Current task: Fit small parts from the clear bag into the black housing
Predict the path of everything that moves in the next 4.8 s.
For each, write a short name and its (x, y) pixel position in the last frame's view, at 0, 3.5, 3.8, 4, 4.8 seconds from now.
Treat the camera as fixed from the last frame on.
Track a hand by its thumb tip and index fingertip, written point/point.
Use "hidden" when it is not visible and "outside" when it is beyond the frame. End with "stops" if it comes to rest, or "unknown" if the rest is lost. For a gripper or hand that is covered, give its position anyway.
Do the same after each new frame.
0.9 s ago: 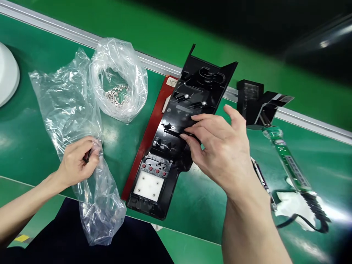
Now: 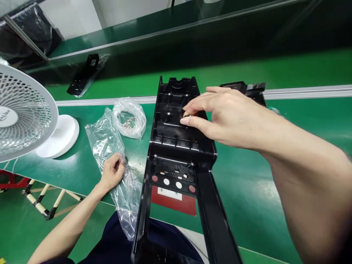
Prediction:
black plastic housing: (177, 158) hidden (189, 63) stops
black plastic housing: (84, 75) (138, 97) (121, 149) (101, 144) (100, 141)
long clear plastic sleeve: (115, 165) hidden (191, 79) stops
long clear plastic sleeve: (91, 77) (147, 112) (126, 181) (98, 169) (85, 166)
left hand: (122, 160)/(119, 167) (118, 112)/(127, 106) (100, 113)/(102, 116) (98, 120)/(99, 119) (59, 162)/(64, 157)

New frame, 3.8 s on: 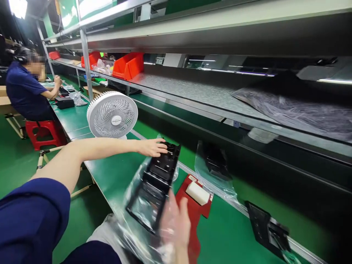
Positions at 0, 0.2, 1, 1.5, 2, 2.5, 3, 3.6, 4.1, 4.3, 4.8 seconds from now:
black plastic housing: (155, 185) (136, 168) (137, 169) (145, 163) (187, 215) (185, 223) (188, 219) (190, 219) (185, 218) stops
long clear plastic sleeve: (146, 209) (124, 183) (126, 174) (126, 173) (128, 168) (131, 166) stops
left hand: (157, 154)/(156, 156) (147, 153)/(148, 153) (113, 158)/(117, 158) (110, 170)/(117, 164) (120, 185)/(129, 178) (151, 200)/(160, 195) (158, 169)/(160, 169) (159, 175)/(160, 177) stops
right hand: (151, 205)/(160, 196) (157, 182)/(143, 173) (146, 162)/(146, 161) (154, 158)/(154, 160) (199, 204)/(195, 205) (200, 208)/(197, 212) (201, 211)/(200, 207) (201, 249)/(199, 243) (170, 260)/(167, 257) (166, 260)/(167, 259) (157, 252)/(163, 245)

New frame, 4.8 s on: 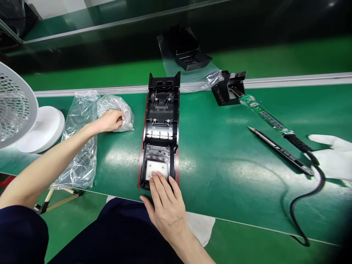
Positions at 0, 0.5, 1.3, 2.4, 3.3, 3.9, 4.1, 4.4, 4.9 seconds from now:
small metal insert: hidden (123, 128) (147, 162) (170, 150) (170, 152) (168, 149) stops
left hand: (118, 121)/(118, 123) (125, 119)/(122, 123) (152, 158)/(147, 170) (109, 108)/(114, 107) (115, 118)/(119, 118) (117, 119)/(119, 123) (116, 120)/(119, 123) (116, 120)/(119, 122) (113, 113)/(116, 117)
right hand: (144, 189)/(148, 177) (158, 191)/(153, 183) (154, 164)/(147, 160) (172, 147)/(171, 148) (168, 148)/(169, 151) (165, 150)/(166, 148) (165, 153)/(167, 152) (184, 159)/(185, 158) (202, 156)/(203, 153)

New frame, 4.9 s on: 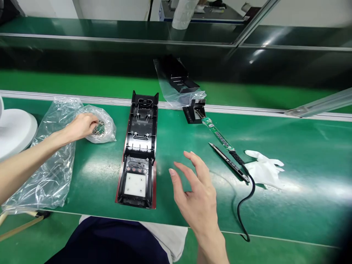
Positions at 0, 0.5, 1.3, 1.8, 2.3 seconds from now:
small metal insert: (98, 122) (117, 157) (123, 164) (128, 161) (132, 153)
left hand: (96, 121)/(98, 125) (118, 156)/(118, 153) (124, 160)/(124, 160) (125, 161)/(129, 162) (128, 152)/(130, 154)
right hand: (172, 167)/(173, 164) (166, 171)/(166, 168) (163, 175)/(163, 171) (160, 176)/(161, 172) (166, 176)/(167, 172)

